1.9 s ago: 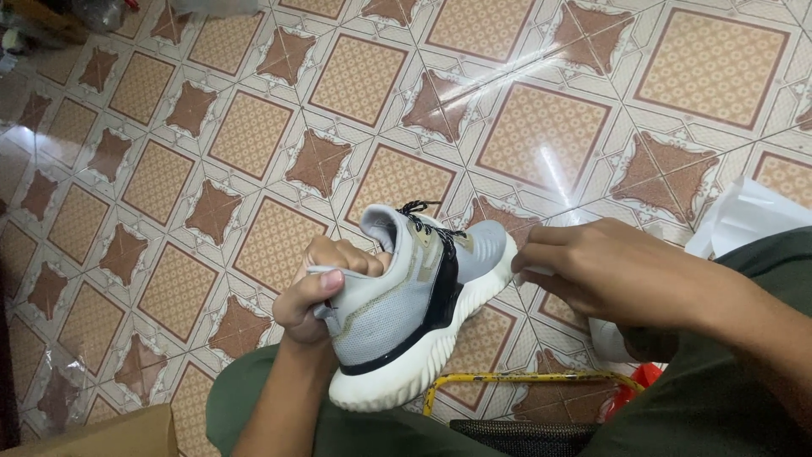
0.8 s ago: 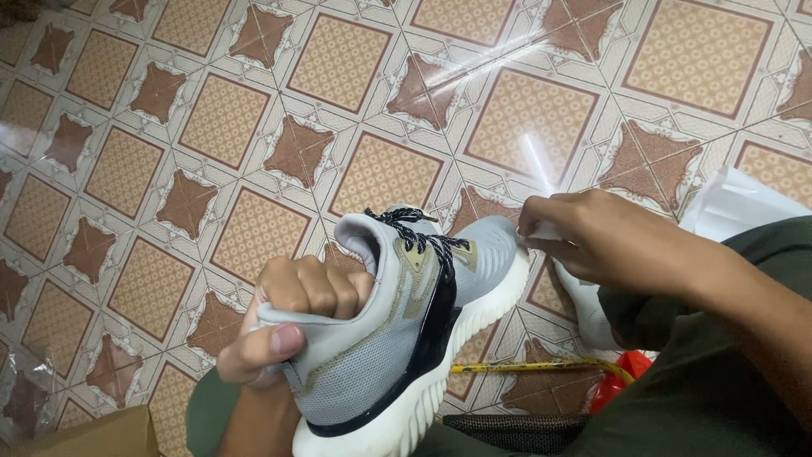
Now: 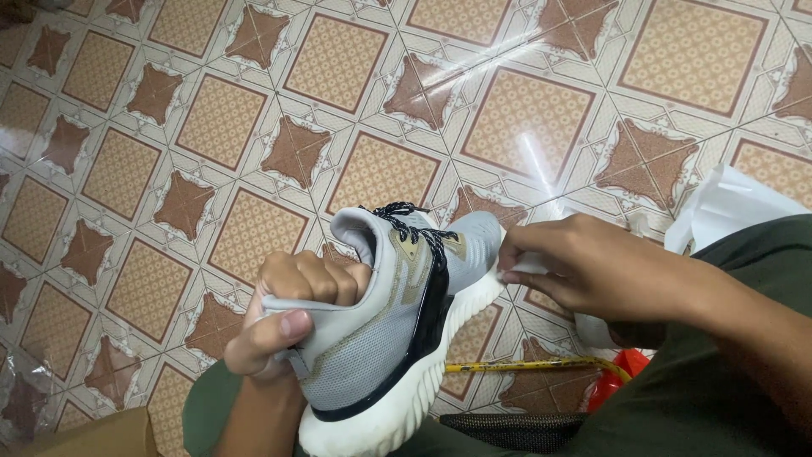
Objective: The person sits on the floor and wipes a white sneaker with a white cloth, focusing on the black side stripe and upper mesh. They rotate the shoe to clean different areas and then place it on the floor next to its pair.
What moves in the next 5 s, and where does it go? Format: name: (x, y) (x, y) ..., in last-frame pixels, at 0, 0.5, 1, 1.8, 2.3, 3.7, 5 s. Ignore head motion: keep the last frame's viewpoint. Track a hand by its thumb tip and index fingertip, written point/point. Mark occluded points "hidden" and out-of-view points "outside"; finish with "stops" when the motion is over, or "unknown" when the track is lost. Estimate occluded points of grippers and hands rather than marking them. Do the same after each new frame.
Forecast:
gray and white sneaker: (401, 315) (403, 319) (394, 334) (402, 322) (417, 316) (402, 320) (415, 313)
small white cloth: (527, 264) (542, 244) (546, 278) (540, 318) (510, 362) (522, 277) (503, 328)
left hand: (309, 329)/(287, 334) (283, 342)/(276, 345) (265, 370)/(263, 356) (279, 336)/(276, 340) (315, 295)/(303, 304) (303, 314)/(290, 318) (392, 326)/(334, 333)
right hand: (513, 285)/(505, 276) (529, 266)/(519, 260) (537, 291)/(514, 294) (542, 305)/(510, 323) (503, 359)/(471, 355) (522, 279)/(495, 279) (529, 347)/(437, 354)

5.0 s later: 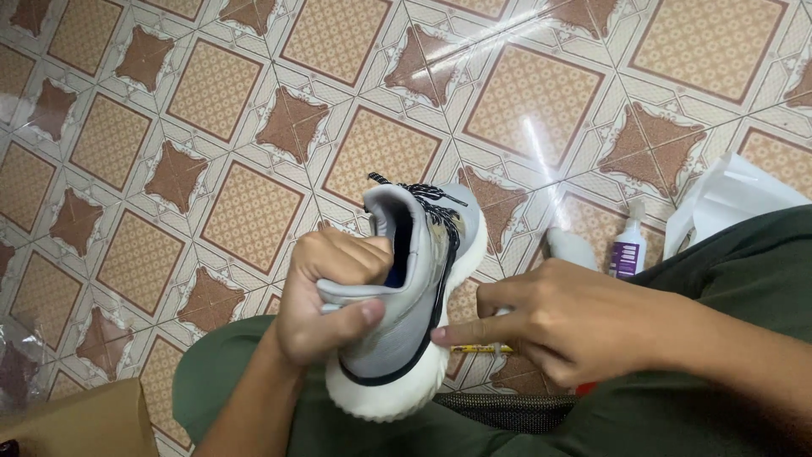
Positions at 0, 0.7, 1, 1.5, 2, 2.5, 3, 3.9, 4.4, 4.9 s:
gray and white sneaker: (414, 294) (402, 292) (401, 298) (406, 309) (422, 334) (423, 324) (419, 329) (415, 317) (409, 306) (411, 297)
small white cloth: (502, 312) (519, 274) (520, 271) (538, 275) (571, 321) (555, 313) (580, 319) (540, 317) (531, 291) (565, 296)
left hand: (390, 307)/(328, 313) (309, 296)/(287, 299) (306, 293)/(282, 293) (290, 254)/(291, 262) (308, 234)/(307, 251) (309, 237)/(309, 262) (301, 246)/(311, 268) (302, 229)/(342, 237) (315, 221)/(351, 237) (294, 223)/(333, 232)
right hand: (528, 332)/(434, 337) (542, 293)/(450, 274) (549, 296)/(454, 269) (535, 289)/(465, 274) (542, 328)/(528, 336) (523, 321)/(487, 303) (567, 300)/(484, 319) (561, 339)/(465, 336) (563, 314)/(459, 303) (587, 286)/(487, 291)

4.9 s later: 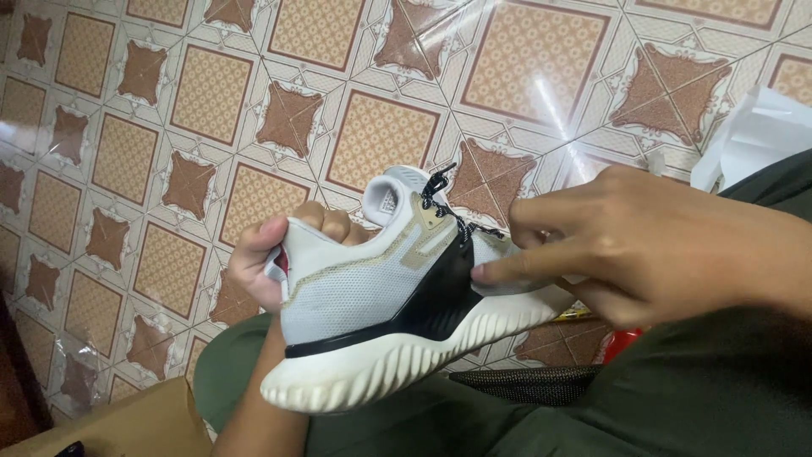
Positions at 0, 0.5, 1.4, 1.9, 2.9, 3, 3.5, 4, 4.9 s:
gray and white sneaker: (403, 288) (414, 301) (415, 307) (416, 315) (434, 329) (435, 329) (422, 325) (418, 313) (422, 323)
small white cloth: (565, 273) (528, 291) (515, 286) (505, 300) (488, 370) (489, 369) (512, 342) (515, 306) (496, 378)
left hand: (277, 225)/(314, 231) (288, 238)/(317, 247) (310, 244)/(343, 246) (327, 250)/(361, 253) (414, 281)/(384, 305) (419, 280)/(386, 302) (352, 274)/(336, 286) (336, 270)/(332, 278) (353, 277)/(331, 285)
right hand: (589, 260)/(481, 275) (490, 307)/(497, 292) (483, 293)/(499, 280) (465, 312)/(480, 301) (444, 392)/(457, 365) (446, 394)/(459, 369) (488, 340)/(488, 339) (514, 292)/(515, 291) (476, 368)/(466, 357)

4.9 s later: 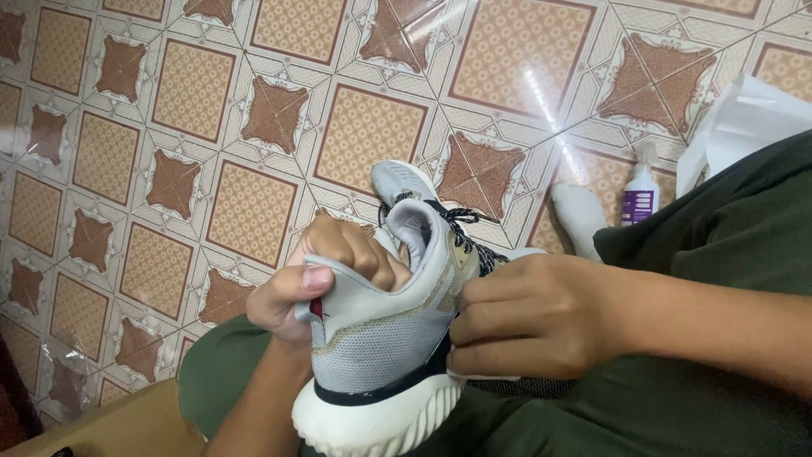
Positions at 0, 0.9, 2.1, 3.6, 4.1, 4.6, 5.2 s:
gray and white sneaker: (406, 324) (406, 307) (398, 304) (428, 292) (432, 273) (433, 261) (457, 221)
small white cloth: (482, 377) (492, 312) (461, 315) (458, 343) (473, 324) (485, 266) (483, 189)
left hand: (333, 279)/(313, 287) (307, 271)/(298, 282) (282, 260)/(317, 253) (427, 283)/(364, 305) (447, 209)/(402, 267) (474, 186)/(436, 228) (399, 166)/(426, 194)
right hand: (461, 368)/(453, 357) (470, 303)/(493, 292) (469, 342)/(461, 326) (465, 338)/(454, 327) (467, 308)/(455, 313) (493, 267)/(469, 261) (496, 175)/(511, 190)

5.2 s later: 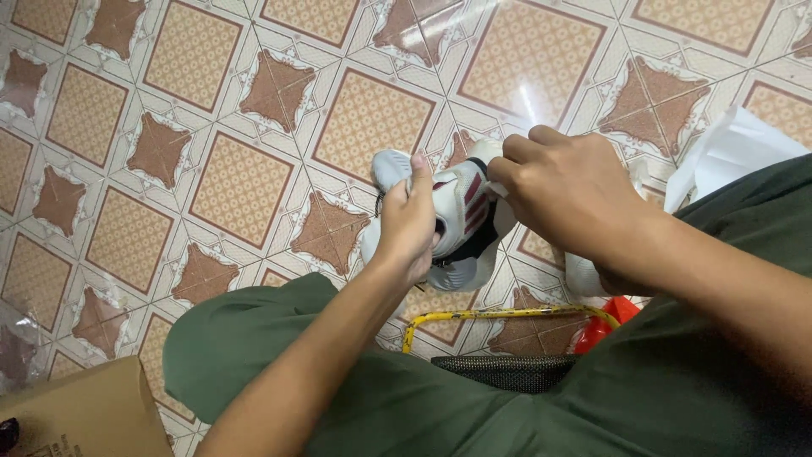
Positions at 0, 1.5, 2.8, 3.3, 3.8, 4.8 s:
gray and white sneaker: (467, 216) (436, 191) (445, 206) stops
left hand: (416, 155)/(438, 186) (341, 136)/(378, 161) (353, 145)/(394, 167) (343, 143)/(385, 165) (350, 148)/(393, 168) (353, 149)/(396, 170)
right hand: (510, 174)/(524, 190) (478, 217)/(486, 226) (488, 207)/(484, 218) (473, 232)/(488, 241) (463, 243)/(476, 247) (457, 249)/(470, 251)

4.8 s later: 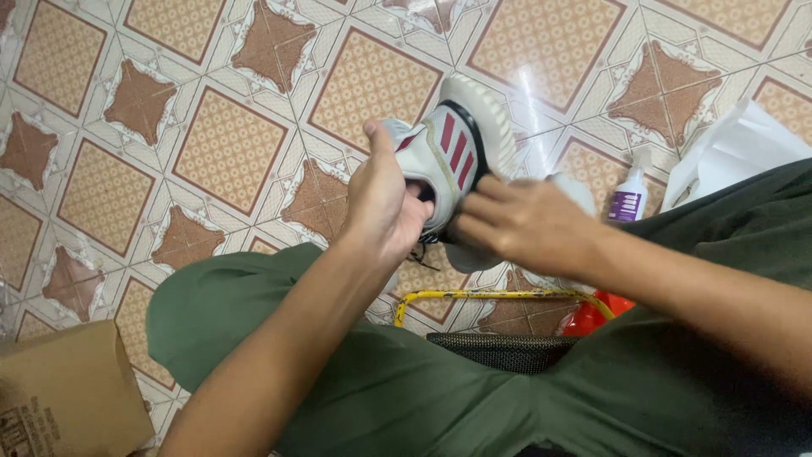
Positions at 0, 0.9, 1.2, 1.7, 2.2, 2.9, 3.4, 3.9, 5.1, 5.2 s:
small white cloth: hidden hidden (554, 122) (580, 116) (589, 114) (531, 188) (507, 194) (509, 178) (487, 177) (486, 179)
left hand: (366, 105)/(405, 135) (365, 107)/(404, 134) (368, 122)/(407, 129) (372, 121)/(405, 129) (358, 129)/(400, 122) (350, 135)/(397, 132) (350, 137)/(397, 134) (342, 134)/(391, 130) (343, 125)/(394, 123) (343, 123)/(392, 123)
right hand: (464, 223)/(476, 226) (467, 222)/(471, 224) (511, 103)/(547, 115) (534, 106)/(572, 107) (545, 109)/(574, 108) (510, 191)/(521, 186) (495, 195)/(513, 189) (501, 171)/(526, 173) (502, 165)/(498, 170) (500, 168)/(497, 175)

